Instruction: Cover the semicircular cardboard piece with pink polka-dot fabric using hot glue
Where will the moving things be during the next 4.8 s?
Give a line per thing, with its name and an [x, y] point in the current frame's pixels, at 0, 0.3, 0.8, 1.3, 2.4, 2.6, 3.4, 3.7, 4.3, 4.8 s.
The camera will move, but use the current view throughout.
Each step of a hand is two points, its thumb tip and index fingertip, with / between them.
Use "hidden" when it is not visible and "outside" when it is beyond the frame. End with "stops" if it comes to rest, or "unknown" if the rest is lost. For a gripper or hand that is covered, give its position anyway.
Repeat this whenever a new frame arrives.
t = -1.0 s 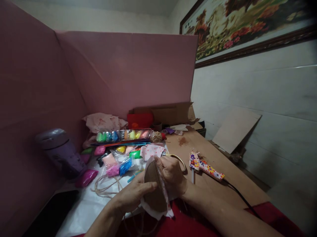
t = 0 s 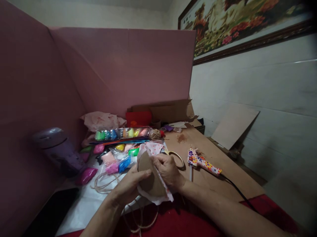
semicircular cardboard with pink polka-dot fabric: [152, 178] [149, 171] [137, 162] [140, 164] [146, 175] [147, 176] [151, 182] [154, 185] stops
left hand: [152, 172]/[154, 159] [148, 167]/[151, 155] [137, 159]/[139, 149] [137, 160]/[138, 152] [146, 168]/[148, 159] [146, 168]/[148, 158] [152, 174]/[153, 160] [155, 177]/[157, 164] stops
right hand: [151, 157]/[156, 170] [157, 151]/[151, 167] [147, 164]/[157, 175] [153, 153]/[152, 166] [148, 161]/[155, 171] [150, 161]/[154, 171] [154, 154]/[155, 166] [153, 155]/[155, 167] [158, 150]/[158, 163] [155, 153]/[160, 164]

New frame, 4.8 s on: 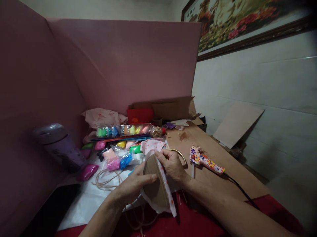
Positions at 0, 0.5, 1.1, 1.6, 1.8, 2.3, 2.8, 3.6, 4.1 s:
semicircular cardboard with pink polka-dot fabric: [157, 184] [151, 174] [140, 160] [144, 164] [145, 162] [146, 164] [142, 160] [136, 157] [147, 169]
left hand: [157, 177]/[159, 162] [150, 167]/[149, 151] [139, 155]/[139, 149] [144, 159]/[145, 154] [143, 158]/[144, 151] [146, 160]/[145, 148] [141, 156]/[138, 146] [136, 153]/[134, 146] [149, 166]/[149, 154]
right hand: [156, 150]/[162, 162] [151, 157]/[156, 167] [150, 160]/[155, 169] [151, 159]/[156, 168] [154, 156]/[158, 167] [154, 155]/[158, 167] [154, 155]/[159, 169] [154, 156]/[156, 170] [153, 157]/[155, 162]

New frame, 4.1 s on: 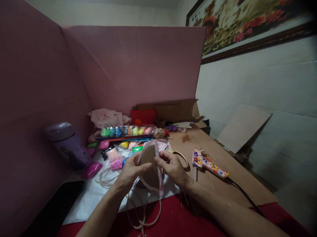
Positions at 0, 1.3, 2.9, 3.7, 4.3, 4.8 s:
semicircular cardboard with pink polka-dot fabric: [150, 169] [152, 149] [143, 165] [147, 173] [150, 175] [150, 172]
left hand: [152, 165]/[152, 154] [138, 155]/[122, 139] [144, 162]/[144, 145] [151, 166]/[155, 152] [153, 166]/[156, 151] [152, 167]/[152, 149]
right hand: [156, 157]/[157, 163] [168, 155]/[161, 150] [162, 157]/[163, 155] [167, 145]/[159, 149] [159, 154]/[160, 159] [161, 153]/[162, 158]

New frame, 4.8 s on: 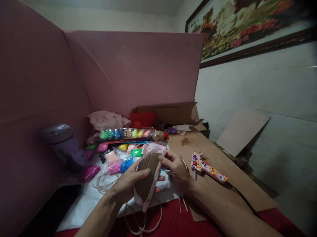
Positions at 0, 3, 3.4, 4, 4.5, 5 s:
floral-patterned hot glue gun: [206, 168] [185, 159] [185, 159] [183, 158] [182, 158] [180, 158]
left hand: [151, 172]/[151, 153] [148, 167]/[150, 152] [148, 168]/[150, 151] [149, 169]/[150, 152] [152, 172]/[156, 157] [152, 172]/[156, 158]
right hand: [160, 157]/[161, 162] [187, 175]/[184, 175] [192, 173]/[189, 172] [182, 170]/[184, 179] [181, 171]/[185, 182] [179, 171]/[177, 177]

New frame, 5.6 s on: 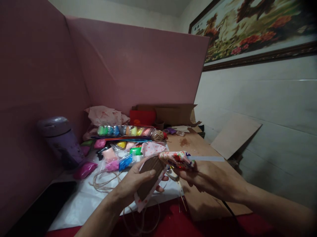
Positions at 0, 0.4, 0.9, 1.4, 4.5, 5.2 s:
floral-patterned hot glue gun: [179, 159] [182, 159] [181, 158] [190, 157] hidden [191, 160]
left hand: [157, 171]/[160, 157] [157, 171]/[160, 159] [158, 171]/[161, 160] [152, 167]/[157, 156] stops
right hand: [182, 173]/[175, 176] [183, 170]/[187, 183] [182, 172]/[182, 181] [185, 165]/[196, 181] unknown

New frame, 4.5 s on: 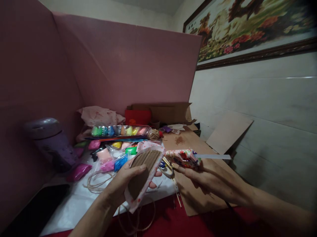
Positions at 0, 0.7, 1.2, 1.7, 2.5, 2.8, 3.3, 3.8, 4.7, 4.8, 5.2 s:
semicircular cardboard with pink polka-dot fabric: [143, 176] [142, 176] [143, 178] [145, 180] [140, 170] [140, 171] [141, 175] [142, 176] stops
floral-patterned hot glue gun: hidden [184, 157] [181, 156] [180, 157] [192, 149] [196, 156] [205, 161] [205, 161] hidden hidden hidden
left hand: [146, 166]/[150, 156] [146, 165]/[150, 157] [149, 167]/[153, 155] [152, 170]/[156, 157] [144, 162]/[146, 153] [144, 162]/[146, 153] [144, 166]/[147, 150] [145, 168]/[151, 153] [147, 169]/[153, 154] stops

